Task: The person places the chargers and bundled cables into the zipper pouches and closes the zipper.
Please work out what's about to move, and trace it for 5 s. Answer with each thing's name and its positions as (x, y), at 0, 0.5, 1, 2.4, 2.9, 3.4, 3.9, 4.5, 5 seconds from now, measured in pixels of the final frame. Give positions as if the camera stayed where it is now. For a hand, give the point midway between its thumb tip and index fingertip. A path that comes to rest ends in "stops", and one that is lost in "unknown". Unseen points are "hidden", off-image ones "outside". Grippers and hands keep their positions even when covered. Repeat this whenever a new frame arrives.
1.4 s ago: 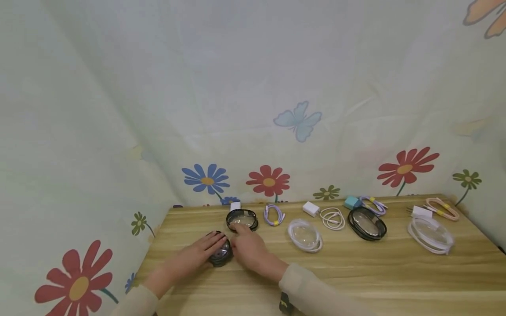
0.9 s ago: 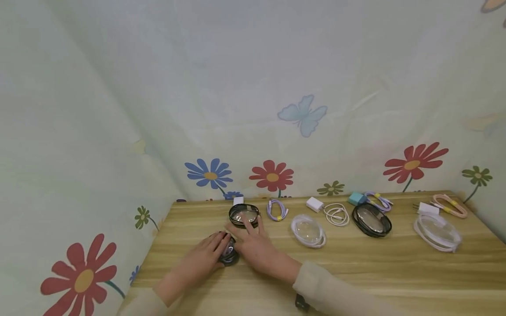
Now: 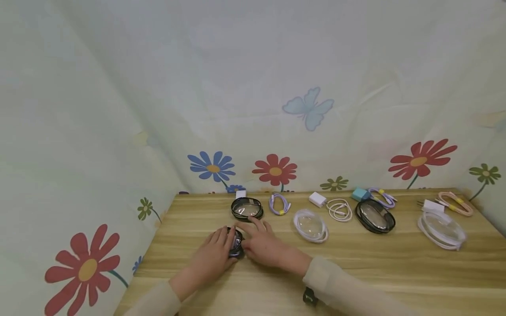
black-rimmed clear zipper pouch: (233, 243) (234, 242) (234, 241) (238, 242) (240, 240) (239, 243) (242, 247) (245, 241) (246, 241)
left hand: (232, 240) (231, 243) (235, 239) (238, 243) (238, 242) (237, 245) (237, 247) (239, 238) (243, 247)
right hand: (240, 248) (242, 236) (243, 234) (245, 229) (247, 241) (248, 239) (248, 235) (254, 245) (255, 240)

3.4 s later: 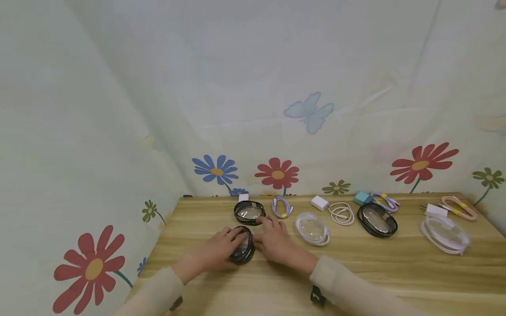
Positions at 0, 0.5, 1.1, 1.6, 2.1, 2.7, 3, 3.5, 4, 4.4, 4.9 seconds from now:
black-rimmed clear zipper pouch: (241, 245) (244, 249) (247, 243) (248, 243) (244, 238) (241, 238) (241, 238) (241, 238) (238, 239) (219, 239) (203, 228)
left hand: (239, 247) (239, 249) (242, 240) (245, 249) (243, 241) (246, 236) (245, 237) (241, 237) (238, 237) (218, 237) (204, 228)
right hand: (250, 241) (251, 237) (257, 247) (257, 242) (257, 237) (249, 245) (249, 245) (250, 243) (255, 238) (265, 227) (273, 230)

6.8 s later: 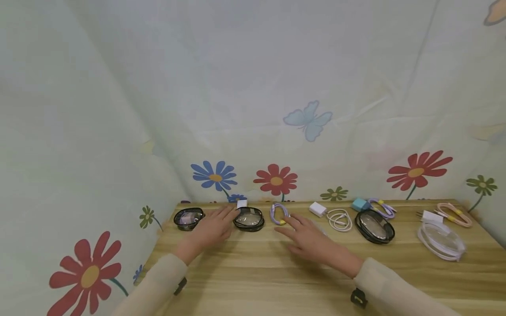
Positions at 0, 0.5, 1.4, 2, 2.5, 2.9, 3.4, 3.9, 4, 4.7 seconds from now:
black-rimmed clear zipper pouch: (249, 219) (250, 219) (242, 229) (240, 233) stops
left hand: (231, 217) (248, 220) (242, 233) (247, 231) (245, 236) (243, 238) (246, 234) (244, 235) stops
right hand: (276, 234) (273, 221) (265, 218) (265, 215) stops

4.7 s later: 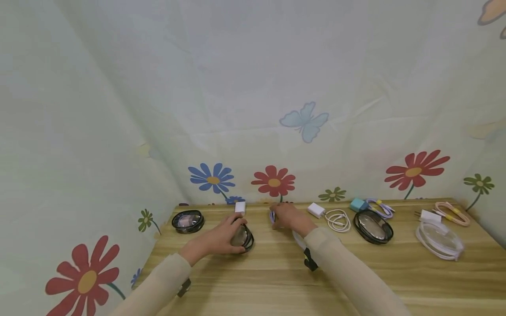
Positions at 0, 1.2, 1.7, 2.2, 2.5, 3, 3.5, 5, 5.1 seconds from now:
coiled purple cable with yellow tie: (274, 216) (257, 228) (256, 231) (254, 232) (253, 234) (252, 235) hidden (251, 239) (250, 239)
right hand: (266, 216) (250, 225) (250, 230) (244, 227) (245, 231) (246, 234) (245, 238) (245, 235) (244, 230)

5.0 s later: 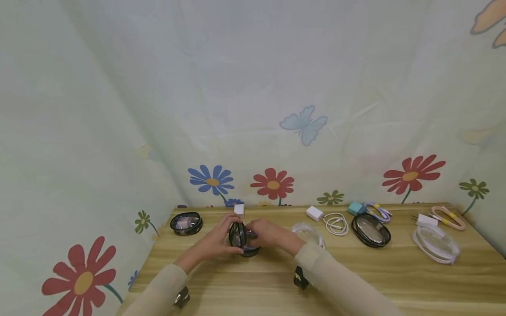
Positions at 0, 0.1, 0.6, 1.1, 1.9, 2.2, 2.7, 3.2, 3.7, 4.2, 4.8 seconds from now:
white charger: (239, 209) (239, 209) (238, 209) (241, 211) (246, 217) (250, 219) (258, 222) (260, 225) (257, 229) (253, 236) (250, 234)
right hand: (244, 237) (242, 232) (236, 211) (237, 216) (241, 217) (245, 219) (252, 223) (253, 225) (248, 230) (244, 234) (240, 231)

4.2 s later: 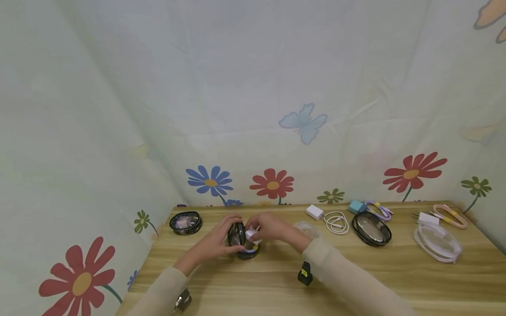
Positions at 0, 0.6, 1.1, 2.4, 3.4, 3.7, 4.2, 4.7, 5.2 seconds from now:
coiled purple cable with yellow tie: (250, 246) (250, 246) (250, 246) (249, 243) (249, 243) (249, 242) (250, 237) stops
left hand: (239, 231) (240, 230) (241, 231) (252, 237) (239, 232) (236, 239) (241, 234) stops
right hand: (243, 233) (240, 231) (240, 233) (261, 223) (261, 230) (262, 234) (264, 237) stops

